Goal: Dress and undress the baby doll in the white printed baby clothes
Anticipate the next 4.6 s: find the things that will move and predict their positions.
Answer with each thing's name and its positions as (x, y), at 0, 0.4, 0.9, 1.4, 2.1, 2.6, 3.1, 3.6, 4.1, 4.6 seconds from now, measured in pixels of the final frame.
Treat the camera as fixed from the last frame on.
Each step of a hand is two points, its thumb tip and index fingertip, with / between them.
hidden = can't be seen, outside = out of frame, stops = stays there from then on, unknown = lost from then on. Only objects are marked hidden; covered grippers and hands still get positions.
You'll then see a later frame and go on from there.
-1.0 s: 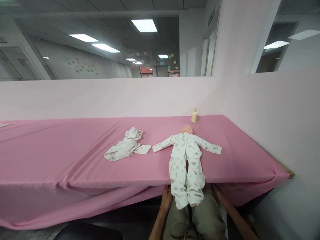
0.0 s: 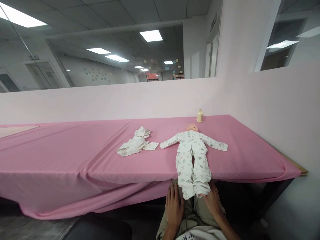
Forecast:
left hand: (179, 198)/(176, 185) (179, 198)/(177, 187) (183, 205)/(186, 199) (182, 133)/(185, 134) (189, 135)/(190, 135) (189, 135)/(190, 135) (189, 135)/(190, 134) (192, 133)/(192, 133) (188, 134)/(190, 133) (184, 132)/(186, 133)
right hand: (202, 190)/(201, 180) (211, 187)/(210, 183) (230, 167)/(232, 167) (191, 130)/(191, 131) (193, 131)/(192, 131) (194, 131)/(194, 131) (195, 131)/(194, 131) (195, 132)/(193, 134) (196, 131)/(194, 132) (189, 134)/(191, 134)

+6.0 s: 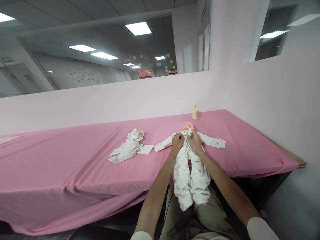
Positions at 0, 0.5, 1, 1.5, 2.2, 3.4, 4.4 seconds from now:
white printed baby shirt: (187, 144) (186, 143) (189, 143) (188, 141) (193, 140) (192, 141) (172, 147)
left hand: (182, 136)/(184, 138) (182, 137)/(184, 137) (187, 143)/(188, 143) (175, 138)/(176, 142) (158, 139)/(157, 139) (165, 140)/(165, 142) (163, 143)/(164, 144)
right hand: (189, 136)/(189, 136) (188, 142)/(188, 143) (191, 140)/(193, 143) (199, 137)/(200, 140) (222, 136)/(222, 135) (177, 139)/(175, 134) (176, 139)/(173, 136)

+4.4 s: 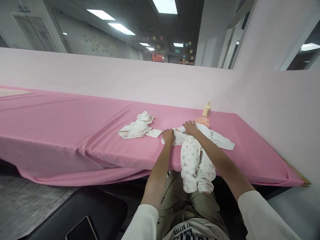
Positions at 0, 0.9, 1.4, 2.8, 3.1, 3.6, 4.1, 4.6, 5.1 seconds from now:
white printed baby shirt: (179, 137) (179, 137) (174, 139) (199, 137) (199, 136) (216, 139) (217, 140) (218, 140) (220, 141)
left hand: (172, 131)/(172, 132) (172, 130)/(171, 132) (172, 130)/(170, 132) (172, 130)/(171, 133) (172, 132)/(171, 134) (212, 132)/(211, 132) (210, 133)/(209, 134) stops
right hand: (186, 130)/(183, 127) (182, 126)/(181, 124) (179, 129)/(178, 127) (231, 138)/(233, 140) (230, 141)/(229, 143) (235, 141)/(234, 138) (228, 140)/(229, 140) (237, 142)/(234, 138) (236, 138)/(238, 140)

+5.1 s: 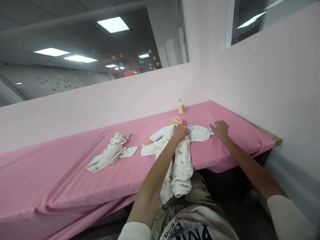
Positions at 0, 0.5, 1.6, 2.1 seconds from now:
left hand: (185, 131)/(186, 131) (194, 134)/(195, 130) (195, 130)/(197, 130) (198, 127)/(193, 127)
right hand: (211, 125)/(214, 125) (205, 127)/(205, 130) (209, 126)/(209, 128) (212, 127)/(212, 129)

